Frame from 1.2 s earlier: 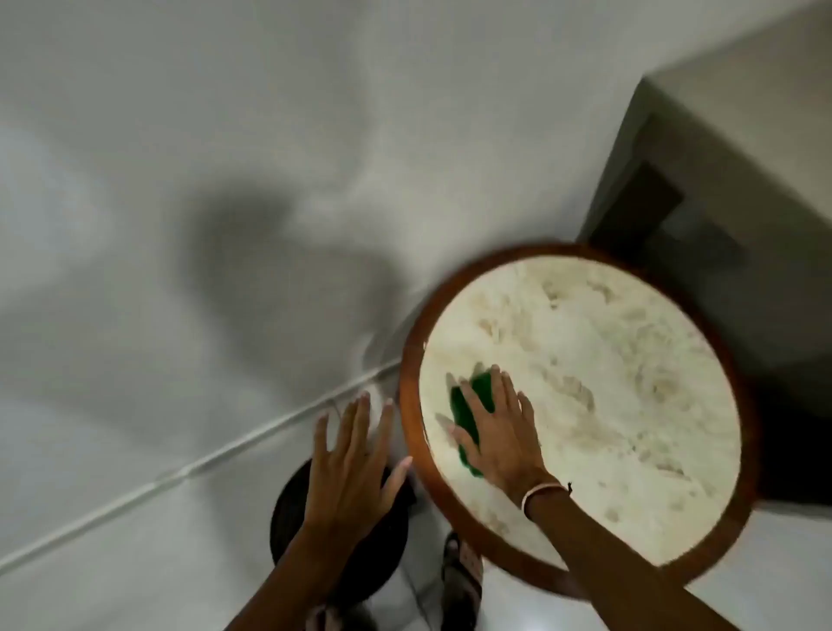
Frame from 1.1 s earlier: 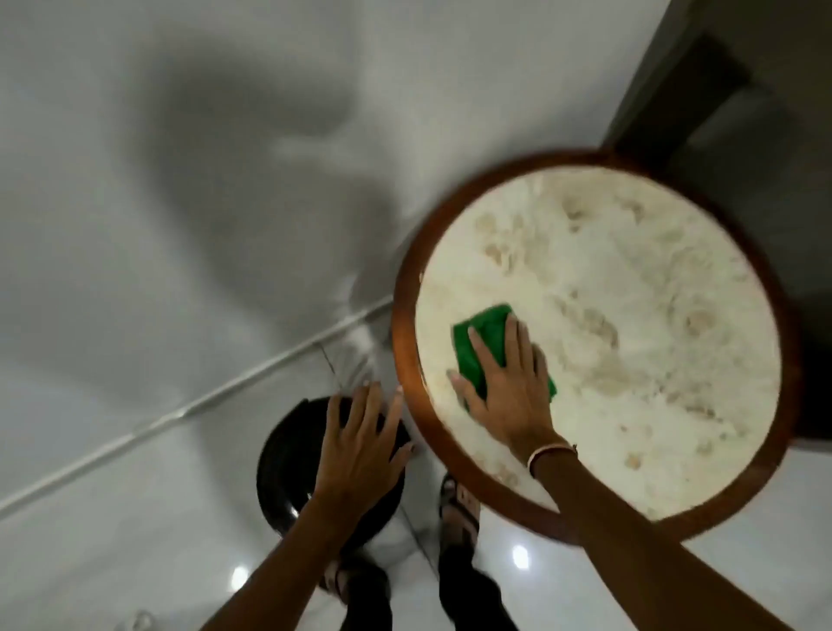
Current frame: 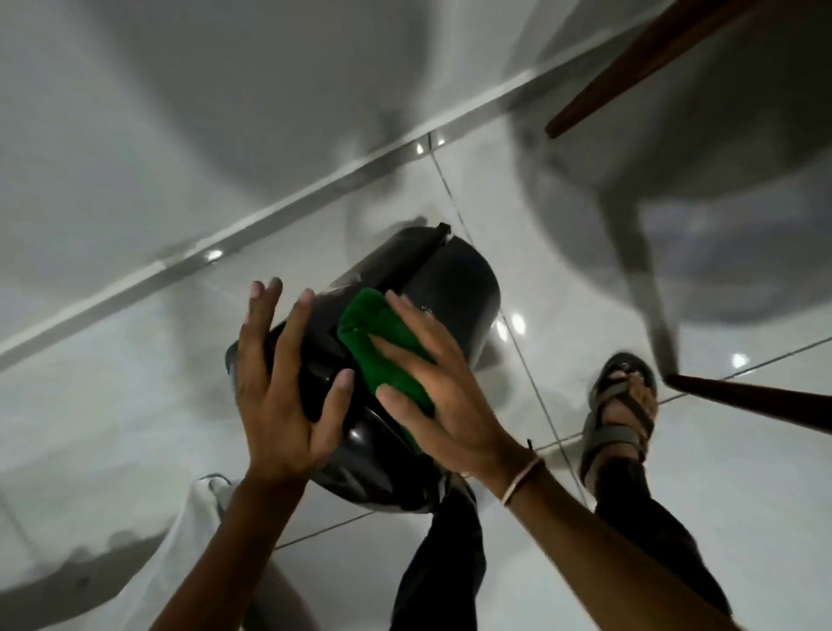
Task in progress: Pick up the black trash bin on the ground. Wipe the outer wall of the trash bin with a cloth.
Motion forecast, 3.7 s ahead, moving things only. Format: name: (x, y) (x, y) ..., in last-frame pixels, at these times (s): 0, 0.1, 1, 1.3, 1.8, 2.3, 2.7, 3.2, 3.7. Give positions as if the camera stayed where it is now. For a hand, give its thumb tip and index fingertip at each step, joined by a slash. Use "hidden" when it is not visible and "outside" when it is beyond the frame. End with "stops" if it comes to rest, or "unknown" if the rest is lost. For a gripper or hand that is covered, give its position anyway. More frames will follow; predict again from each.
green cloth: (385, 354) (396, 317) (371, 331) (513, 303) (430, 399) (421, 403) (421, 395) (475, 418) (610, 240)
black trash bin: (377, 364) (369, 368) (344, 344) (387, 377) (416, 389) (422, 409) (421, 425) (428, 426) (448, 395)
left hand: (341, 361)/(303, 294) (317, 367)/(283, 304) (229, 317)/(210, 280) (377, 386)/(331, 307) (316, 384)/(269, 356) (339, 408)/(313, 358) (374, 433)/(349, 372) (394, 432)/(369, 369) (459, 326)/(427, 328)
right hand: (375, 378)/(363, 327) (388, 326)/(387, 294) (367, 368)/(356, 336) (522, 280)/(507, 280) (434, 406)/(421, 376) (420, 429)/(399, 387) (421, 415)/(408, 374) (473, 443)/(459, 394) (654, 212)/(606, 209)

